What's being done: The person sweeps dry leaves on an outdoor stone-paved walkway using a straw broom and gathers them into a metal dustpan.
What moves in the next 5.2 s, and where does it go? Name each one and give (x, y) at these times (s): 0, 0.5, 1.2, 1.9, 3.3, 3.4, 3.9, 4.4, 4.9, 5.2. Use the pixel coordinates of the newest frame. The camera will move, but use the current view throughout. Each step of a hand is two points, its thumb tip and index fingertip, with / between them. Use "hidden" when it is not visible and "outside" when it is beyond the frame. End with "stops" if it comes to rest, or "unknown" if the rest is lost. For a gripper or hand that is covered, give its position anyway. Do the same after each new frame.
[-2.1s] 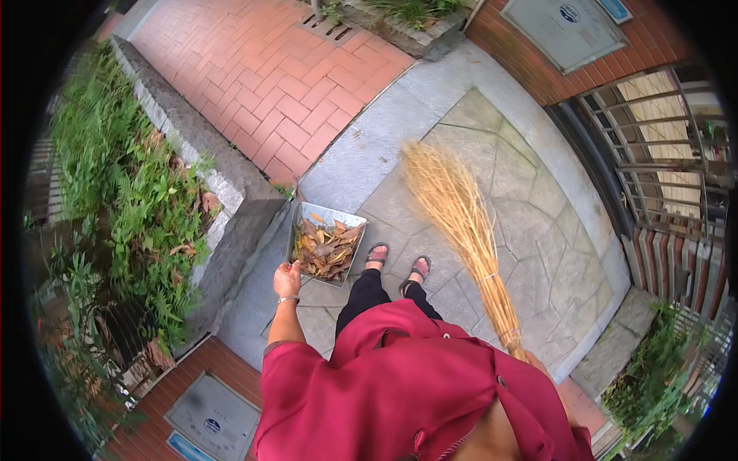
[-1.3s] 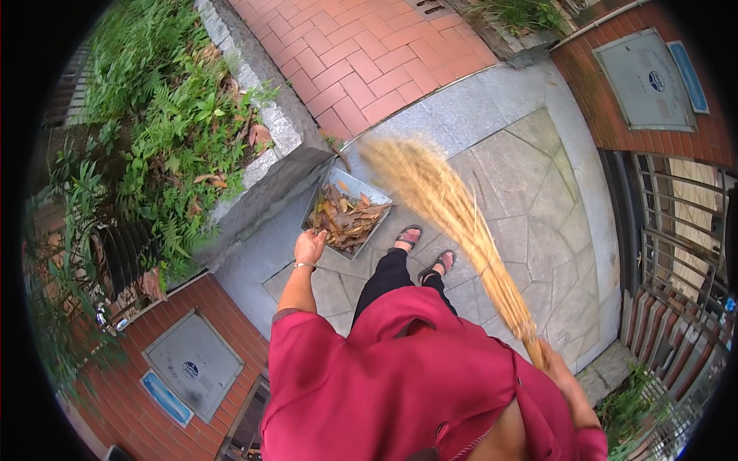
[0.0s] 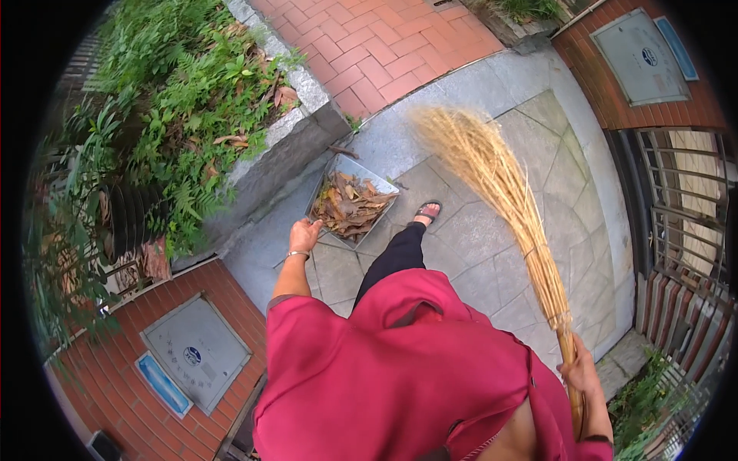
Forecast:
straw broom with bamboo handle: (528, 230) (460, 295) (436, 254) (458, 236) (594, 178) (593, 145) (535, 35) outside outside outside
metal dustpan with dry leaves: (352, 202) (332, 234) (315, 222) (313, 219) (433, 115) (432, 99) (411, 33) outside outside outside
left hand: (321, 223)/(312, 229) (308, 241)/(301, 247) (295, 230)/(291, 234) (301, 228)/(297, 234) (380, 124)/(372, 140) (391, 109)/(382, 125) (380, 46)/(377, 62) (348, 3)/(349, 14) outside outside
right hand: (563, 366)/(572, 333) (507, 413)/(516, 384) (493, 371)/(501, 337) (494, 371)/(508, 333) (621, 340)/(631, 306) (622, 305)/(630, 274) (590, 108)/(578, 97) outside outside outside

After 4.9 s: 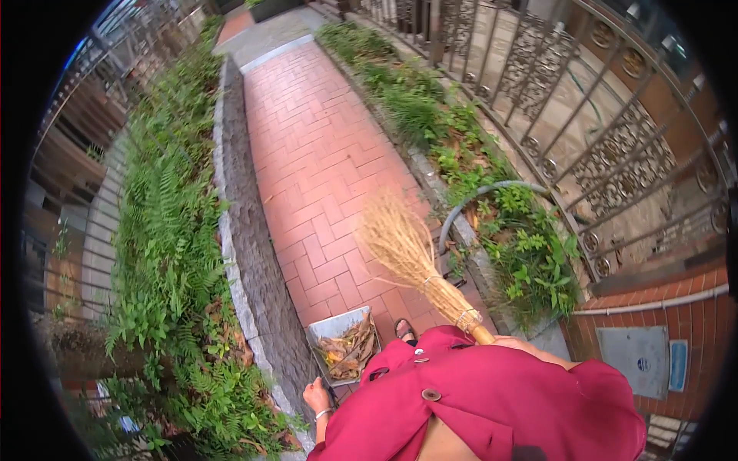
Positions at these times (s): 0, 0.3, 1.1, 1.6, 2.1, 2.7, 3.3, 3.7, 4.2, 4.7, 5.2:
straw broom with bamboo handle: (434, 285) (418, 230) (331, 148) (304, 83) (306, 73) (289, 49) (316, 25) (289, 31) (289, 27) (287, 21) (294, 10)
metal dustpan with dry leaves: (346, 346) (333, 315) (321, 257) (299, 210) (278, 145) (277, 112) (264, 88) (268, 75) (264, 65) (257, 53) (258, 29)
left hand: (318, 378)/(319, 389) (314, 351)/(315, 361) (311, 294)/(318, 301) (287, 246)/(296, 249) (259, 160)/(265, 160) (258, 123)/(262, 125) (248, 91)/(251, 91) (248, 78)/(250, 79) (251, 69)/(253, 69) (249, 54)/(249, 55) (244, 32)/(243, 33)
right hand: (486, 347)/(472, 343) (466, 282)/(457, 281) (380, 130)/(371, 132) (322, 85)/(321, 85) (336, 58)/(332, 64) (311, 44)/(307, 48) (329, 24)/(328, 25) (308, 24)/(306, 27) (297, 27)/(296, 27) (299, 14)/(300, 17) (298, 9)/(300, 10)

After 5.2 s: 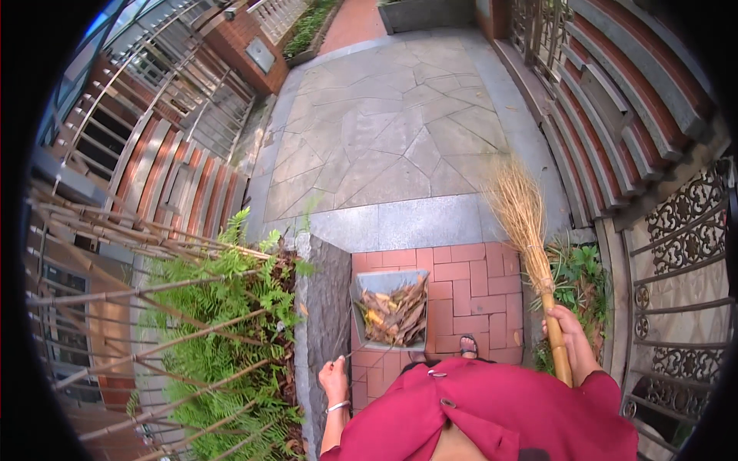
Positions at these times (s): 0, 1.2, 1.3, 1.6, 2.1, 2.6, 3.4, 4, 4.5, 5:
straw broom with bamboo handle: (535, 259) (462, 152) (456, 147) (423, 169) (394, 278) (398, 180) (432, 142) (451, 108) (450, 117) (411, 91)
metal dustpan with dry leaves: (391, 310) (370, 157) (370, 154) (366, 142) (362, 142) (362, 138) (346, 133) (347, 132) (357, 133) (345, 122)
left hand: (341, 358)/(340, 373) (305, 151)/(301, 156) (305, 147)/(301, 152) (318, 129)/(313, 133) (327, 118)/(323, 124) (321, 109)/(314, 113) (309, 113)/(302, 117) (289, 107)/(284, 113) (298, 120)/(295, 125) (301, 112)/(298, 116)
right hand: (550, 310)/(549, 307) (454, 187)/(455, 191) (446, 184)/(448, 188) (384, 203)/(387, 209) (346, 285)/(341, 284) (355, 194)/(357, 202) (399, 166)/(398, 171) (438, 126)/(439, 132) (424, 131)/(429, 138) (403, 113)/(406, 117)

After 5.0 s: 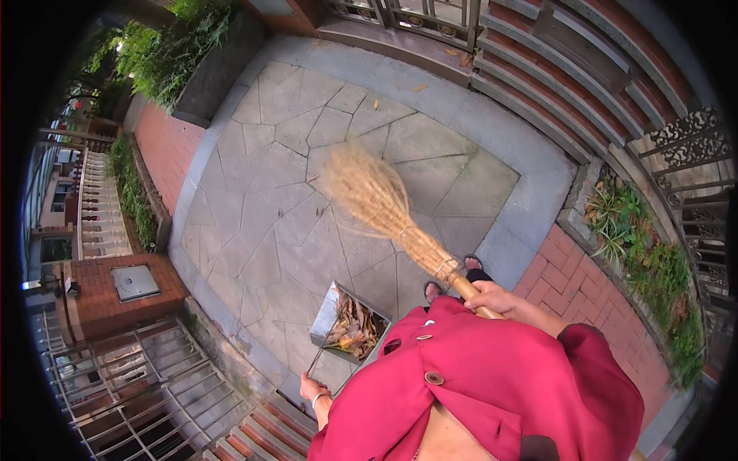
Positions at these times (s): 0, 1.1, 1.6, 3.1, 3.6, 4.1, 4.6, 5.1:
straw broom with bamboo handle: (417, 243) (396, 75) (295, 105) (243, 72) (220, 59) (194, 114) (226, 103) (209, 128)
metal dustpan with dry leaves: (349, 324) (344, 266) (296, 225) (266, 169) (224, 154) (247, 126) (313, 87) (335, 82)
left hand: (303, 372)/(311, 382) (309, 345)/(311, 346) (264, 291)/(269, 292) (246, 215)/(248, 216) (213, 177)/(219, 165) (245, 113)/(248, 98) (342, 54)/(337, 44) (376, 38)/(369, 33)
right hand: (469, 303)/(467, 295) (422, 98)/(427, 101) (329, 108)/(333, 112) (258, 65)/(262, 65) (231, 53)/(235, 53) (207, 92)/(210, 96) (228, 63)/(227, 80) (216, 93)/(211, 106)

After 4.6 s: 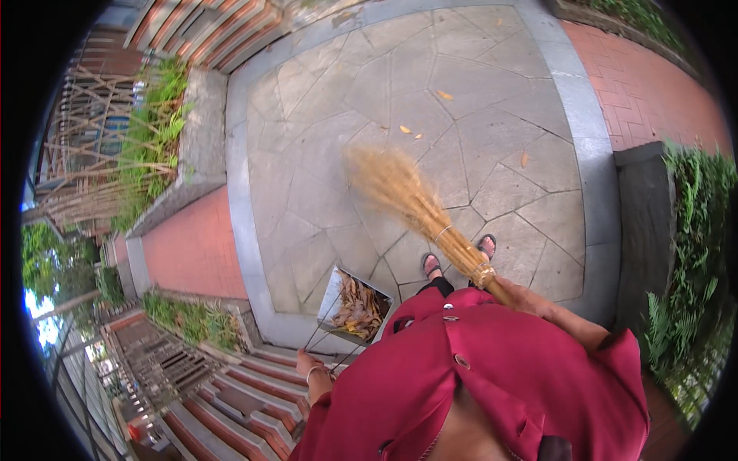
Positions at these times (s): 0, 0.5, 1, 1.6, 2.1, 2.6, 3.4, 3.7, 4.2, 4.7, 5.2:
straw broom with bamboo handle: (450, 240) (487, 177) (403, 176) (386, 49) (240, 107) (234, 91) (224, 69) (214, 66) (218, 66) (228, 65) (227, 58)
metal dustpan with dry leaves: (354, 307) (358, 318) (336, 296) (290, 256) (266, 231) (225, 188) (213, 143) (211, 131) (201, 128) stops
left hand: (300, 347)/(307, 357) (314, 370)/(320, 374) (303, 338)/(310, 345) (268, 321)/(274, 324) (247, 273)/(251, 275) (212, 233)/(213, 232) (181, 184)/(182, 183) (182, 172)/(182, 172) (172, 164)/(172, 165) (170, 168)/(169, 170) (179, 162)/(180, 165)
right hand: (497, 310)/(494, 276) (519, 242)/(522, 211) (453, 239)/(450, 203) (409, 82)/(413, 66) (260, 112)/(263, 103) (243, 98)/(250, 90) (231, 69)/(237, 67) (218, 67)/(227, 65) (218, 73)/(227, 69) (229, 73)/(238, 70) (216, 75)/(232, 67)

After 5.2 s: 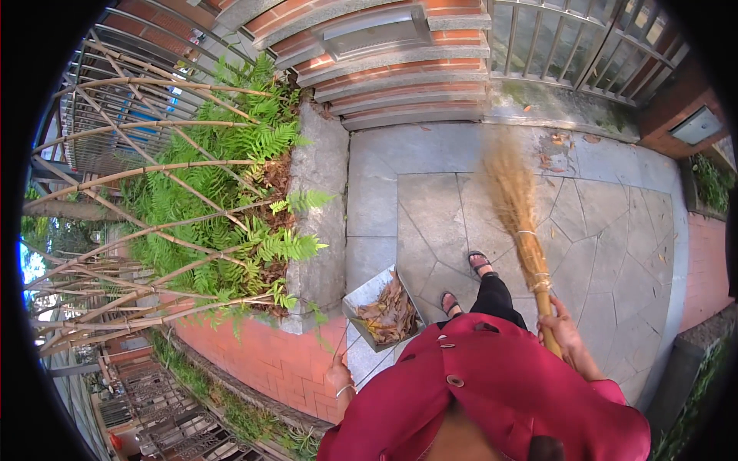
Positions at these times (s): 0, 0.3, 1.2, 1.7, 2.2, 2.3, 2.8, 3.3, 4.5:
straw broom with bamboo handle: (528, 248) (455, 225) (487, 219) (583, 245) (558, 289) (585, 283) (632, 269) (633, 226) (695, 256)
metal dustpan with dry leaves: (384, 309) (385, 302) (399, 299) (400, 276) (414, 292) (417, 297) (465, 290) (515, 232) (567, 267)
left hand: (337, 354)/(342, 364) (336, 358)/(341, 365) (338, 338)/(341, 348) (335, 323)/(338, 334) (347, 315)/(349, 321) (347, 321)/(348, 322) (392, 326)/(395, 330) (453, 248)/(456, 264) (514, 313)/(520, 329)
right hand: (540, 315)/(548, 293) (485, 277)/(483, 256) (510, 274)/(510, 254) (577, 293)/(586, 279) (557, 350)/(567, 328) (576, 348)/(585, 329) (625, 331)/(631, 310) (633, 276)/(635, 261) (697, 300)/(696, 286)

